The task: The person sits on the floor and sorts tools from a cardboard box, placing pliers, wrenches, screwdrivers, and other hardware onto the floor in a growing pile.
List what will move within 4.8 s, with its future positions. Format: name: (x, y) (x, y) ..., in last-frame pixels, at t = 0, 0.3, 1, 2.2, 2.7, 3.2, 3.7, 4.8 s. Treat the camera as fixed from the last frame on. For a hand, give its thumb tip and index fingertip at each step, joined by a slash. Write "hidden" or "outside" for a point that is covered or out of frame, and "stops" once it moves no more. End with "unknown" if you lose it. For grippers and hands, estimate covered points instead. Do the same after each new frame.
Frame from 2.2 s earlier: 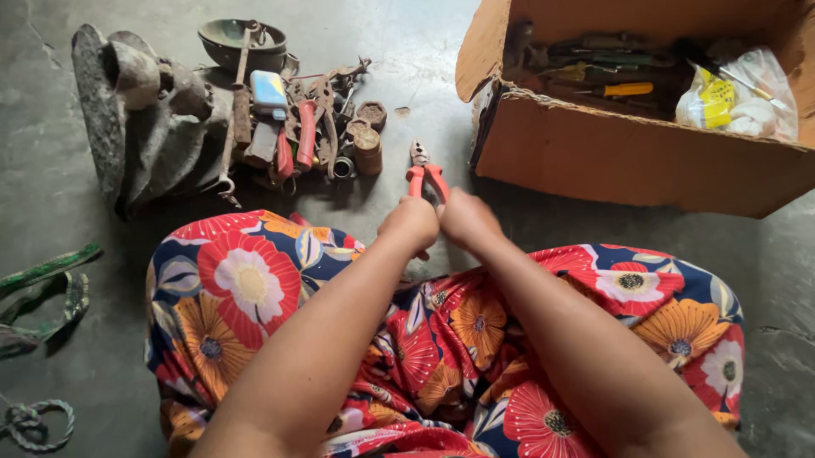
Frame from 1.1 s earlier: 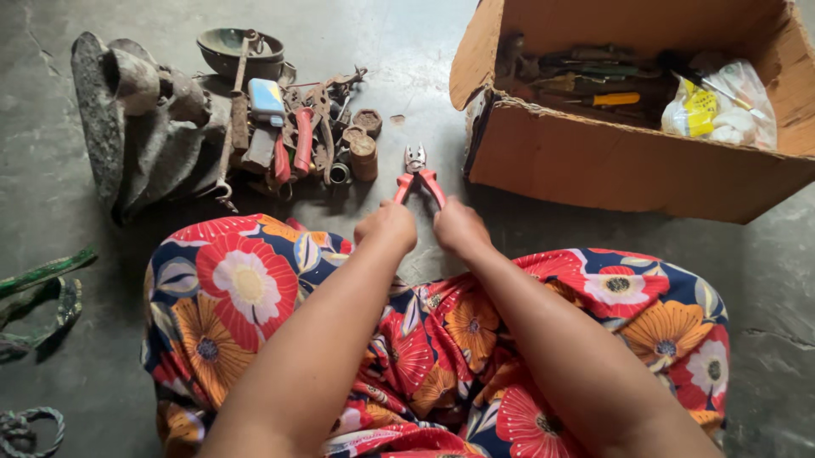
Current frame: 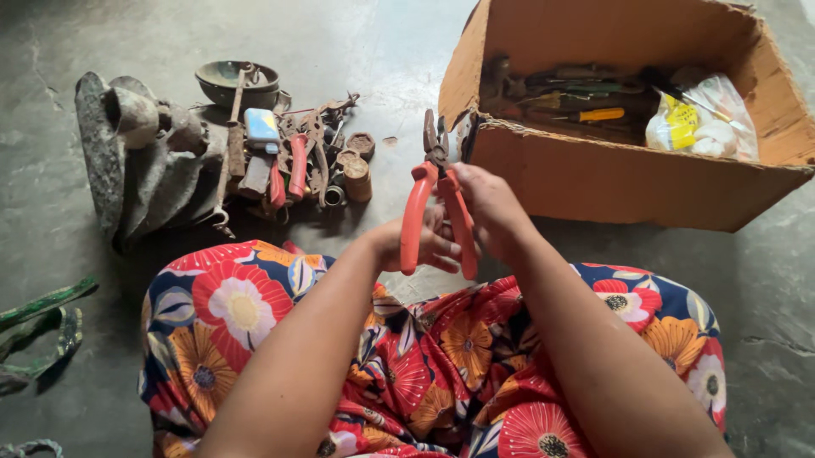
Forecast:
red-handled combination pliers: (437, 178) (451, 178) (441, 183) (272, 89) (222, 110) (221, 118) (219, 126) (219, 126)
left hand: (457, 253)/(472, 232) (427, 221)/(431, 226) (438, 164)/(437, 168) (265, 83)/(266, 96) (241, 107)/(237, 123) (239, 93)/(226, 93) (280, 77)/(232, 52) (411, 124)/(399, 86)
right hand: (462, 168)/(442, 174) (456, 178)/(445, 177) (448, 190)/(444, 179) (296, 127)/(278, 132) (231, 148)/(234, 164) (223, 132)/(226, 145) (296, 96)/(297, 93) (646, 75)/(647, 71)

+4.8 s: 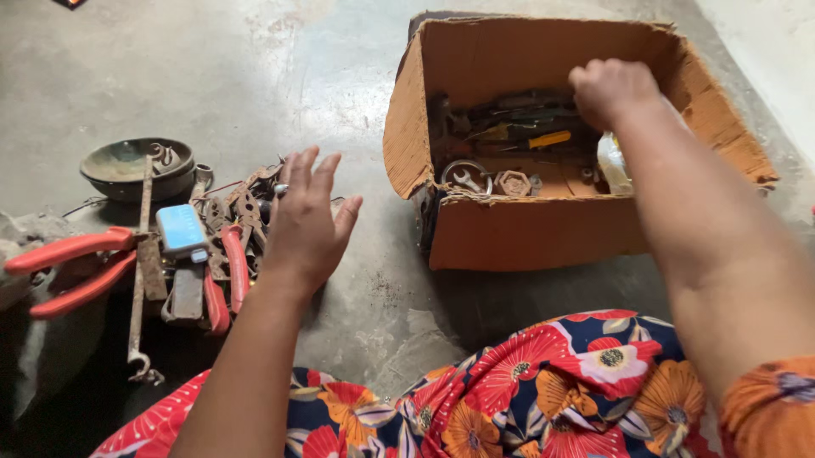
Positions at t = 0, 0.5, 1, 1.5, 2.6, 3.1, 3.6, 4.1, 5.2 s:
rusty hexagonal pipe fitting: hidden hidden hidden (541, 124) (406, 282) (259, 175) (286, 173) (290, 182) hidden
left hand: (358, 200)/(333, 157) (354, 210)/(330, 169) (360, 205)/(337, 165) (359, 198)/(336, 160) (405, 309)/(408, 230) (277, 198)/(263, 147) (293, 197)/(286, 155) (301, 201)/(293, 171) (344, 129)/(325, 80)
right hand: (585, 97)/(583, 92) (580, 169)/(575, 136) (520, 209)/(512, 166) (544, 147)/(540, 104) (404, 302)/(400, 246) (377, 285)/(377, 223) (360, 260)/(361, 210) (357, 264)/(358, 212) (400, 202)/(396, 163)

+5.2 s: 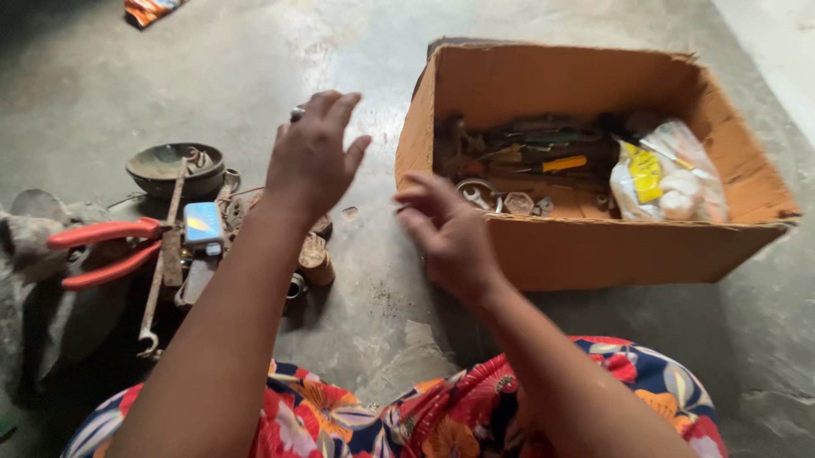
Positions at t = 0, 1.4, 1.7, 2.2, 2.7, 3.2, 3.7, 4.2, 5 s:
large rusty hex nut cap: (518, 204) hidden hidden (531, 219) (563, 150) (549, 130) (459, 171) (428, 188) (283, 160)
left hand: (365, 144)/(353, 99) (355, 188)/(338, 152) (356, 191)/(338, 154) (349, 190)/(332, 156) (350, 186)/(331, 152) (356, 182)/(338, 147) (432, 222)/(404, 132) (439, 216)/(414, 130) (314, 178)/(247, 105)
right hand: (409, 214)/(409, 178) (524, 242)/(527, 201) (527, 225)/(531, 196) (526, 227)/(538, 213) (564, 172)/(554, 147) (583, 122)/(533, 131) (479, 171)/(477, 156) (415, 207)/(462, 151) (461, 180)/(488, 143)

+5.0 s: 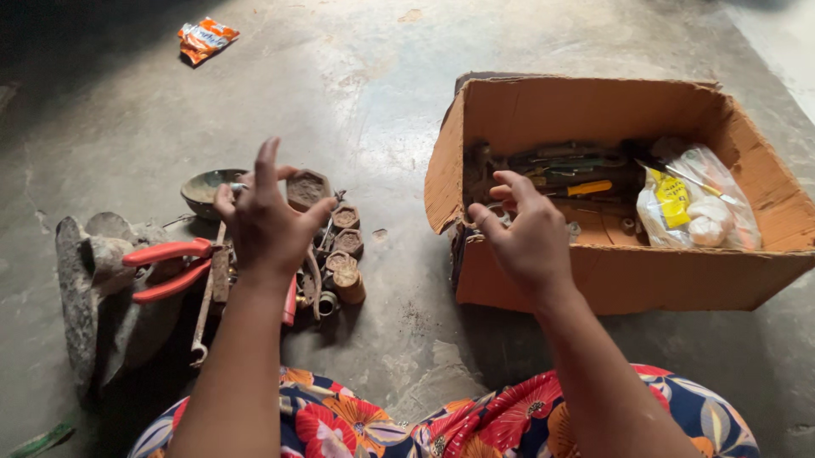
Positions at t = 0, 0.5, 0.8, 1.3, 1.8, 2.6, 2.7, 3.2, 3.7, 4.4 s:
large rusty hex nut cap: (307, 191) (331, 198) (334, 210) (332, 207) stops
open cardboard box: (614, 193) (614, 193) (614, 193) (607, 181) (620, 167) (594, 237) stops
silver open-ended wrench: (494, 223) (494, 223) (494, 223) (494, 223) (494, 223) (494, 223) (494, 223) (507, 273) (511, 259) (520, 227)
left hand: (333, 205)/(274, 140) (351, 205)/(312, 163) (348, 219)/(318, 179) (349, 209)/(331, 176) (536, 245)/(527, 225) (475, 276)/(462, 238) (448, 237)/(431, 202) (382, 186)/(369, 171) (391, 196)/(378, 179) (362, 268)/(352, 240)
right hand: (473, 208)/(499, 173) (499, 205)/(517, 180) (492, 202)/(509, 181) (467, 198)/(487, 195) (598, 255)/(596, 242) (536, 244)/(556, 238) (527, 227)/(542, 220) (482, 267)/(497, 257) (527, 220)/(520, 207) (569, 192)/(568, 169)

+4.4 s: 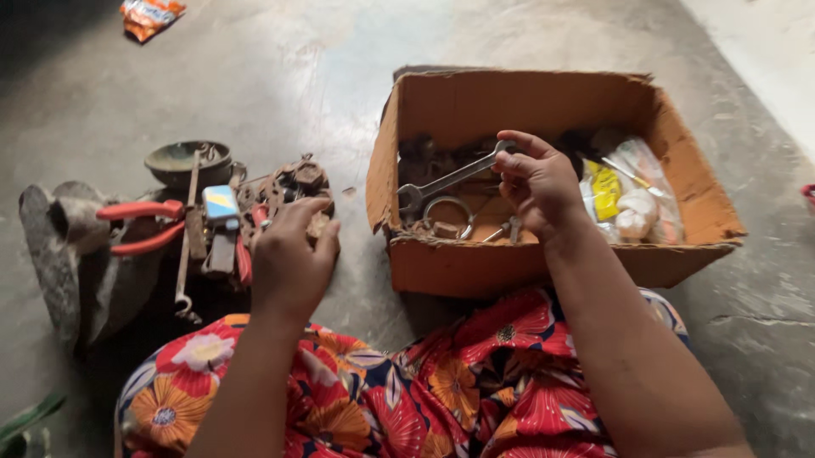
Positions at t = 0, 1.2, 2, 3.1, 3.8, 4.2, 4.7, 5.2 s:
silver open-ended wrench: (455, 177) (325, 216) (141, 251) (320, 269) (317, 279) stops
left hand: (334, 224)/(324, 202) (350, 229)/(342, 213) (167, 259)/(145, 251) (337, 285)/(334, 279) (314, 302)/(313, 290) (333, 188)/(322, 183) (337, 166)/(325, 158) (342, 171)/(331, 162)
right hand: (503, 153)/(502, 134) (400, 178)/(395, 155) (384, 199)/(383, 174) (388, 198)/(384, 182) (410, 196)/(411, 174) (476, 146)/(469, 141) (487, 173)/(492, 177) (488, 176)/(484, 177)

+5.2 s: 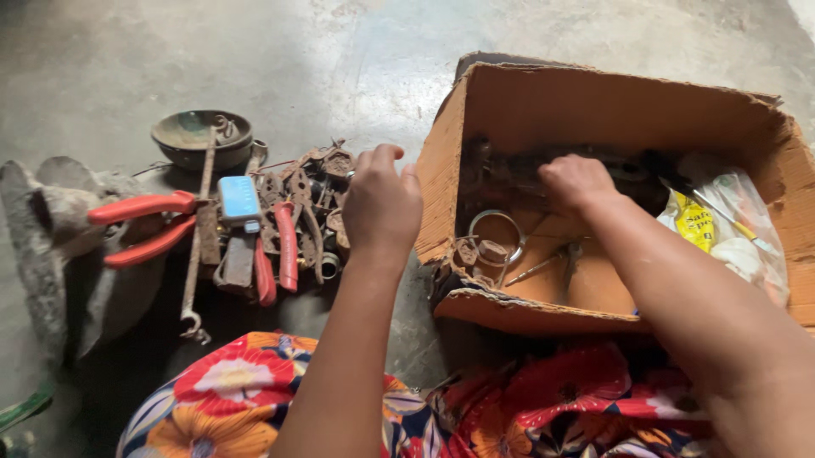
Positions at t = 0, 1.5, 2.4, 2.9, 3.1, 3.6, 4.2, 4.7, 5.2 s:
smaller open-ended wrench: hidden (484, 250) (365, 260) (365, 264) (363, 261) (363, 262) (374, 293) stops
left hand: (410, 167)/(397, 154) (473, 284)/(447, 239) (363, 272)/(356, 274) (349, 276)/(350, 277) (349, 275)/(350, 276) (361, 285)/(350, 278) (304, 192)/(296, 186) (333, 169)/(329, 161) (359, 164)/(354, 157)
right hand: (558, 187)/(552, 186) (502, 200)/(489, 202) (512, 182)/(493, 182) (524, 178)/(506, 179) (529, 176)/(511, 178) (535, 173)/(517, 175) (571, 169)/(561, 160) (570, 134)/(573, 122) (559, 175)/(550, 170)

